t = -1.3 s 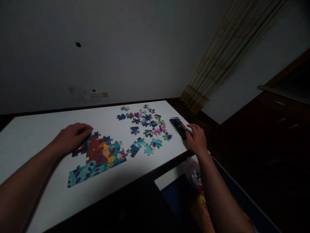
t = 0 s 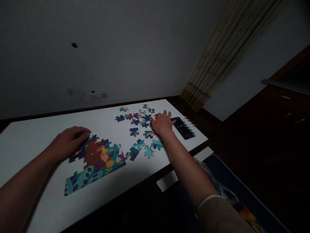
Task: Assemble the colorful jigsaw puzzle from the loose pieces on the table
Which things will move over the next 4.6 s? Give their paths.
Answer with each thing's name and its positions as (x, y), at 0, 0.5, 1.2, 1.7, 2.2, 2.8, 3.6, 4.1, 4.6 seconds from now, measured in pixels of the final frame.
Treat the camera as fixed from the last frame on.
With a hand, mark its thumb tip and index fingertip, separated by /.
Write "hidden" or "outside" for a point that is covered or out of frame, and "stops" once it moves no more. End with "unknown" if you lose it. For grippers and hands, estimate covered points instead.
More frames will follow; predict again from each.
right hand: (153, 119)/(158, 115) (152, 119)/(158, 115) (154, 116)/(159, 113) (153, 112)/(158, 110) (155, 112)/(160, 110) (154, 112)/(159, 110) (157, 112)/(162, 110) (157, 112)/(164, 111) (155, 111)/(161, 109)

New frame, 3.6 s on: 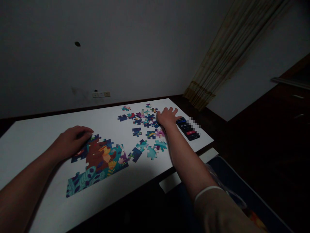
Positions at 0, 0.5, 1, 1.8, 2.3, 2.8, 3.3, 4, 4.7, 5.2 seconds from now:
blue patterned puzzle piece: hidden hidden hidden hidden hidden hidden hidden (150, 119) (144, 117) (141, 117)
right hand: (160, 111)/(165, 110) (161, 112)/(167, 110) (158, 110)/(164, 109) (151, 116)/(151, 114) (154, 116)/(151, 114) (155, 114)/(156, 113) (159, 115)/(156, 112) (150, 123)/(149, 118) (145, 115)/(145, 112) (143, 117)/(142, 113)

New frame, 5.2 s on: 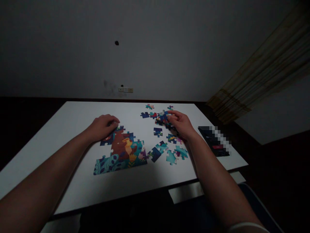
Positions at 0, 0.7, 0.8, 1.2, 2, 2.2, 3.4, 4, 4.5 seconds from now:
dark blue corner puzzle piece: (155, 154) (155, 154) (155, 154) (155, 154) (155, 154) (152, 152) (157, 162) (157, 163) (159, 164)
blue patterned puzzle piece: (165, 117) (180, 119) (182, 120) stops
left hand: (118, 124)/(119, 124) (118, 124)/(119, 124) (118, 124)/(119, 124) (119, 125)/(119, 124) (116, 124)/(115, 123) (116, 123)/(115, 123) (116, 124)/(117, 124) (121, 128)/(120, 126) (124, 130)/(123, 126)
right hand: (166, 118)/(165, 113) (184, 118)/(181, 116) (185, 119)/(183, 118) (190, 113)/(187, 112) (169, 170)/(162, 161) (153, 174)/(148, 159) (162, 172)/(155, 170) (164, 172)/(158, 170) (168, 171)/(160, 167)

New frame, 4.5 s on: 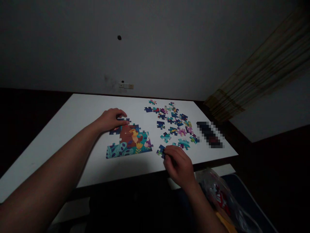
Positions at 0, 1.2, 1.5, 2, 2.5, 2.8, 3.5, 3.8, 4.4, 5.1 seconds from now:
light teal puzzle piece: (174, 147) (174, 147) (174, 147) (175, 148) (173, 148) (155, 133) (152, 136) stops
right hand: (169, 158)/(163, 154) (190, 132)/(186, 130) (189, 132)/(184, 131) (180, 154)/(174, 145) (175, 152)/(171, 152) (157, 133)/(158, 127) (154, 136)/(153, 133) (166, 135)/(160, 133) (167, 153)/(165, 148) (163, 154)/(163, 148)

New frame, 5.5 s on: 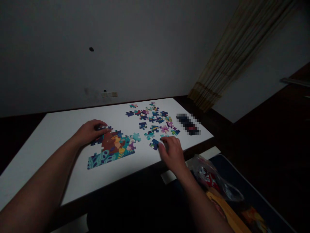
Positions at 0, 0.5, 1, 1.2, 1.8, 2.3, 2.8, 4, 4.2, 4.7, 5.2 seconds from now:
pink puzzle piece: (164, 129) (165, 129) (147, 127) (134, 124) stops
pale green puzzle piece: hidden hidden hidden hidden hidden hidden hidden (149, 113) (144, 113) (142, 130) (145, 150)
right hand: (161, 143)/(160, 139) (163, 131)/(166, 129) (148, 127)/(149, 122) (137, 124)/(133, 121) (173, 96)/(169, 97) (163, 116)/(163, 111) (163, 113)/(161, 112) (147, 111)/(146, 105) (143, 113)/(141, 106) (142, 128)/(136, 122) (141, 150)/(133, 142)

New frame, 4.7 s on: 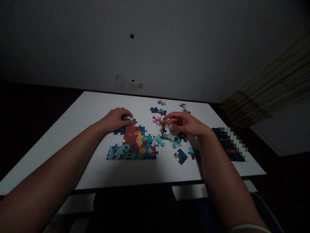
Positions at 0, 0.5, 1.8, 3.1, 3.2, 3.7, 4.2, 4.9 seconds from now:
pale green puzzle piece: (165, 130) (162, 153) (175, 136) stops
purple and teal puzzle piece: hidden hidden (185, 112) (162, 149) (162, 149) (162, 153) (161, 153) (159, 152)
right hand: (169, 130)/(163, 120) (162, 154)/(154, 142) (187, 111)/(185, 109) (162, 150)/(162, 145) (162, 148)/(162, 143) (164, 151)/(158, 144) (164, 156)/(161, 149) (166, 123)/(166, 121)

